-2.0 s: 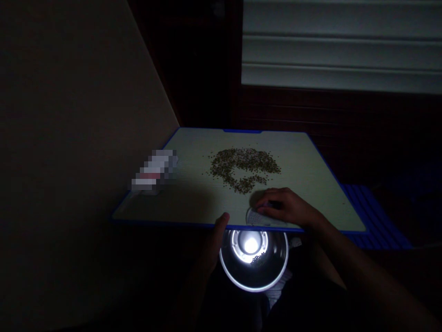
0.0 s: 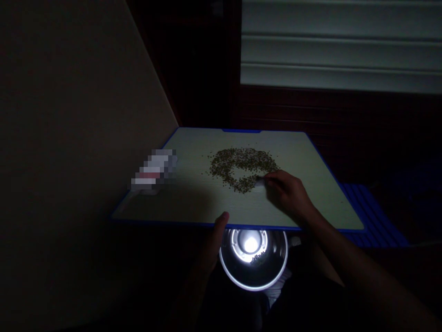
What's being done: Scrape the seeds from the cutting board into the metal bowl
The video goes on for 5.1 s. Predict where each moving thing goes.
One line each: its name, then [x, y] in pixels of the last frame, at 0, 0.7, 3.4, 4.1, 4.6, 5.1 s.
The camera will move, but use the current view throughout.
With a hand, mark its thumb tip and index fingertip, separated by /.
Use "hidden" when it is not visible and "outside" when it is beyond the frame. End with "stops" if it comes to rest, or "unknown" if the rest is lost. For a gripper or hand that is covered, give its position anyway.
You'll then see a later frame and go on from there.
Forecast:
clear plastic semicircular scraper: [263, 183] [260, 186] [266, 181] [261, 185] [256, 198] [258, 218]
right hand: [272, 184]/[264, 180] [268, 187]/[263, 182] [276, 179]/[272, 177] [266, 186]/[259, 184] [262, 194]/[257, 193] [258, 210]/[254, 211]

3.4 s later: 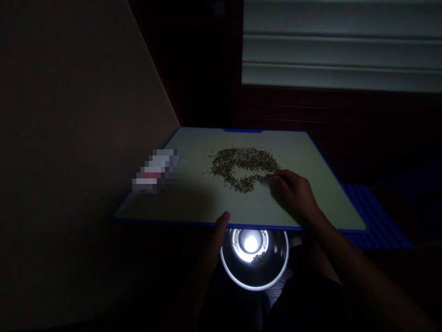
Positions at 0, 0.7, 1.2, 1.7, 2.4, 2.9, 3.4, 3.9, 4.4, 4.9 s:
clear plastic semicircular scraper: [267, 181] [262, 185] [257, 197] [258, 218] [271, 179] [261, 179] [259, 179] [259, 181] [259, 183] [258, 188]
right hand: [276, 179]/[273, 177] [267, 186]/[260, 184] [263, 193]/[258, 193] [259, 209]/[255, 211] [280, 174]/[278, 172] [275, 180]/[266, 174] [273, 182]/[263, 175] [272, 183]/[262, 177] [270, 183]/[260, 178] [270, 186]/[260, 182]

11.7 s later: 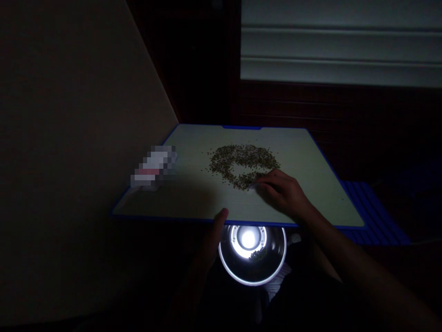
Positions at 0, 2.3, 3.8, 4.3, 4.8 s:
clear plastic semicircular scraper: [256, 185] [261, 185] [243, 172] [248, 185] [275, 172]
right hand: [263, 187]/[255, 182] [269, 179]/[265, 176] [247, 171]/[240, 170] [255, 184]/[247, 180] [282, 173]/[280, 159]

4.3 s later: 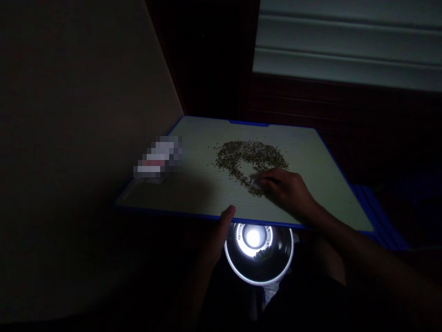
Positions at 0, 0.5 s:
clear plastic semicircular scraper: [256, 183] [285, 171]
right hand: [264, 182]/[256, 178] [294, 173]/[292, 158]

